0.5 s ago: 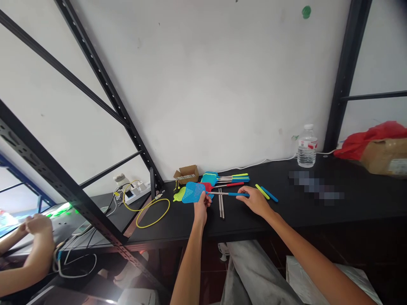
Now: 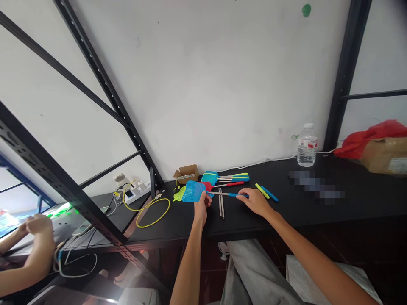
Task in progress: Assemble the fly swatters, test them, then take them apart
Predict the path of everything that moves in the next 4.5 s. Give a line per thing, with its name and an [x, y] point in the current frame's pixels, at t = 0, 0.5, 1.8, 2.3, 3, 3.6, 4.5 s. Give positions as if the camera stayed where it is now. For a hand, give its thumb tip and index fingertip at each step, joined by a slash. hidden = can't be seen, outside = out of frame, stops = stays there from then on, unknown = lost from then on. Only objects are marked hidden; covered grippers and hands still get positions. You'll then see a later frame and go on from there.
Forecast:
blue fly swatter: [214, 193] [214, 194] [213, 192] [218, 186] [219, 186] [223, 188] [223, 188]
yellow-green swatter handle: [263, 191] [263, 191] [263, 191] [263, 191] [263, 191] [248, 190] [243, 190]
blue swatter handle: [270, 193] [270, 193] [270, 193] [270, 193] [270, 193] [269, 197] [250, 196]
left hand: [205, 190]/[208, 199] [204, 190]/[206, 199] [200, 190]/[204, 199] [211, 195]/[213, 194] [222, 201]/[221, 199] [222, 200]/[219, 204] [220, 203]/[218, 201]
right hand: [238, 194]/[239, 197] [238, 193]/[237, 196] [239, 193]/[236, 192] [243, 184]/[241, 183] [243, 186]/[242, 176] [249, 190]/[247, 185] [244, 181]/[243, 179]

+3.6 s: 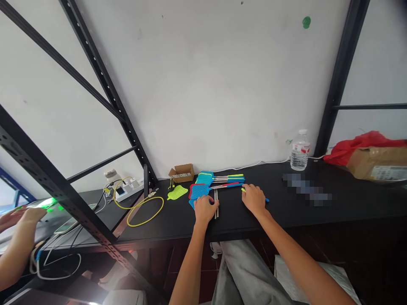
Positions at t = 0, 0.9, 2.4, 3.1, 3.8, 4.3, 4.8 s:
yellow-green swatter handle: [245, 191] [242, 190] [231, 191] [231, 191] [231, 189] [232, 184] [234, 191]
metal rod: [215, 203] [213, 201] [218, 208] [220, 209] [219, 207] [216, 199] [206, 190]
blue swatter handle: [265, 198] [247, 197] [229, 203] stops
left hand: [218, 200]/[214, 204] [216, 203]/[214, 201] [218, 203]/[217, 205] [223, 205]/[218, 205] [223, 205]/[218, 205] [218, 193]/[217, 197] [206, 189]/[206, 191]
right hand: [245, 191]/[243, 186] [240, 182]/[239, 180] [237, 189]/[236, 189] [237, 190]/[236, 190] [239, 189]/[238, 189] stops

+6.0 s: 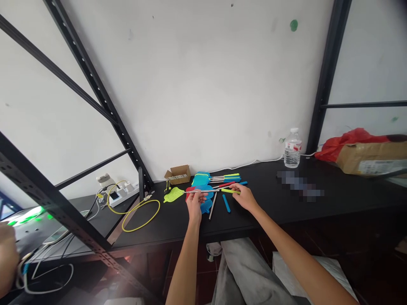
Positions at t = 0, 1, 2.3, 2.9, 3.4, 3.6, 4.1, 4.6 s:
yellow-green swatter head: [174, 195] [174, 195] [174, 195] [174, 195] [174, 195] [176, 193] [178, 195] [174, 183]
metal rod: [202, 191] [202, 192] [205, 191] [207, 192] [213, 188] [214, 185] stops
left hand: [200, 190]/[201, 191] [202, 190]/[202, 191] [209, 192]/[209, 191] [211, 192]/[213, 192] [212, 193]/[213, 191] [187, 192]/[186, 187] [184, 199]/[182, 201] [170, 182]/[169, 181]
right hand: [236, 194]/[229, 189] [235, 195]/[229, 188] [231, 191]/[227, 187] stops

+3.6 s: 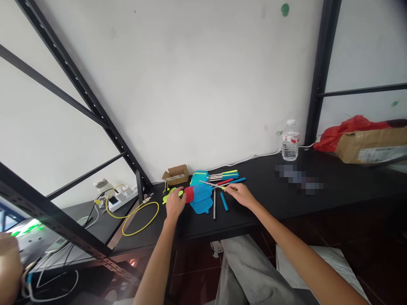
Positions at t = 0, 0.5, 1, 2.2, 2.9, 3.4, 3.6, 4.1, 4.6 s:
yellow-green swatter head: [173, 195] [176, 197] [170, 186] [192, 188] stops
left hand: [185, 193]/[184, 188] [183, 201]/[181, 202] [166, 184]/[165, 183] [189, 194]/[183, 191] [190, 193]/[182, 190] stops
right hand: [227, 188]/[225, 192] [227, 188]/[225, 192] [228, 187]/[225, 192] [225, 189]/[235, 202] [225, 188]/[235, 200] [227, 187]/[237, 198] [226, 188]/[236, 196] [227, 191]/[229, 189] [226, 192]/[230, 194]

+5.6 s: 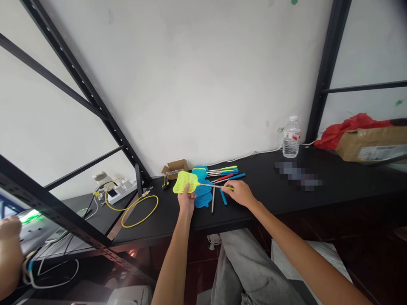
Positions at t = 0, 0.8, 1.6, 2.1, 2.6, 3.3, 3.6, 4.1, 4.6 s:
yellow-green swatter handle: [230, 188] [230, 191] [220, 185] [219, 183] [220, 184] [219, 186] [222, 180] [227, 172] [228, 171]
yellow-green swatter head: [186, 182] [186, 184] [178, 184] [176, 187] [177, 186] [178, 186] [182, 188] [194, 174] [196, 175]
metal rod: [212, 186] [212, 188] [203, 185] [200, 185] [201, 185] [201, 185] [205, 183] [211, 172] [213, 172]
left hand: [190, 184]/[187, 180] [199, 186]/[205, 184] [191, 184]/[196, 183] [187, 183]/[194, 182] [190, 184]/[196, 183] [190, 184]/[196, 183] [200, 185]/[202, 185] [214, 195]/[215, 192] [212, 198]/[219, 193]
right hand: [223, 188]/[225, 191] [224, 186]/[226, 197] [228, 183]/[227, 192] [227, 184]/[225, 182] [229, 181]/[228, 187] [228, 181]/[227, 188] [231, 178]/[229, 178] [231, 173]/[233, 169] [234, 174]/[234, 168]

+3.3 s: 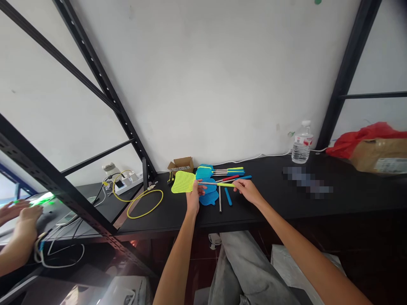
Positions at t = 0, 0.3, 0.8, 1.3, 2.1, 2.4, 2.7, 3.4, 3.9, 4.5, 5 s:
yellow-green swatter handle: [226, 185] [229, 180] [234, 172] stops
yellow-green swatter head: [184, 182] [188, 184] [200, 171] stops
metal rod: [208, 183] [212, 181] [218, 171] stops
metal rod: [220, 199] [220, 199] [220, 199] [219, 197] [226, 202] [227, 200] [225, 194] [217, 187] [214, 189] stops
blue swatter handle: [228, 197] [228, 197] [228, 197] [228, 197] [229, 197] [229, 192] [230, 191] [236, 187] [234, 192] stops
left hand: [197, 181]/[202, 180] [206, 183]/[208, 183] [219, 194]/[220, 191] [217, 197]/[224, 193] [221, 199]/[226, 199] [221, 198]/[225, 198] [218, 193]/[222, 193] [211, 191]/[217, 186] [207, 193]/[215, 188] [208, 191]/[217, 187] [211, 191]/[217, 189]
right hand: [234, 181]/[233, 188] [238, 179]/[234, 178] [237, 174]/[239, 169] [240, 175]/[240, 169] [227, 187]/[230, 189] [229, 193]/[230, 193] [232, 193]/[230, 192] [234, 186]/[230, 186] [232, 191]/[228, 190] stops

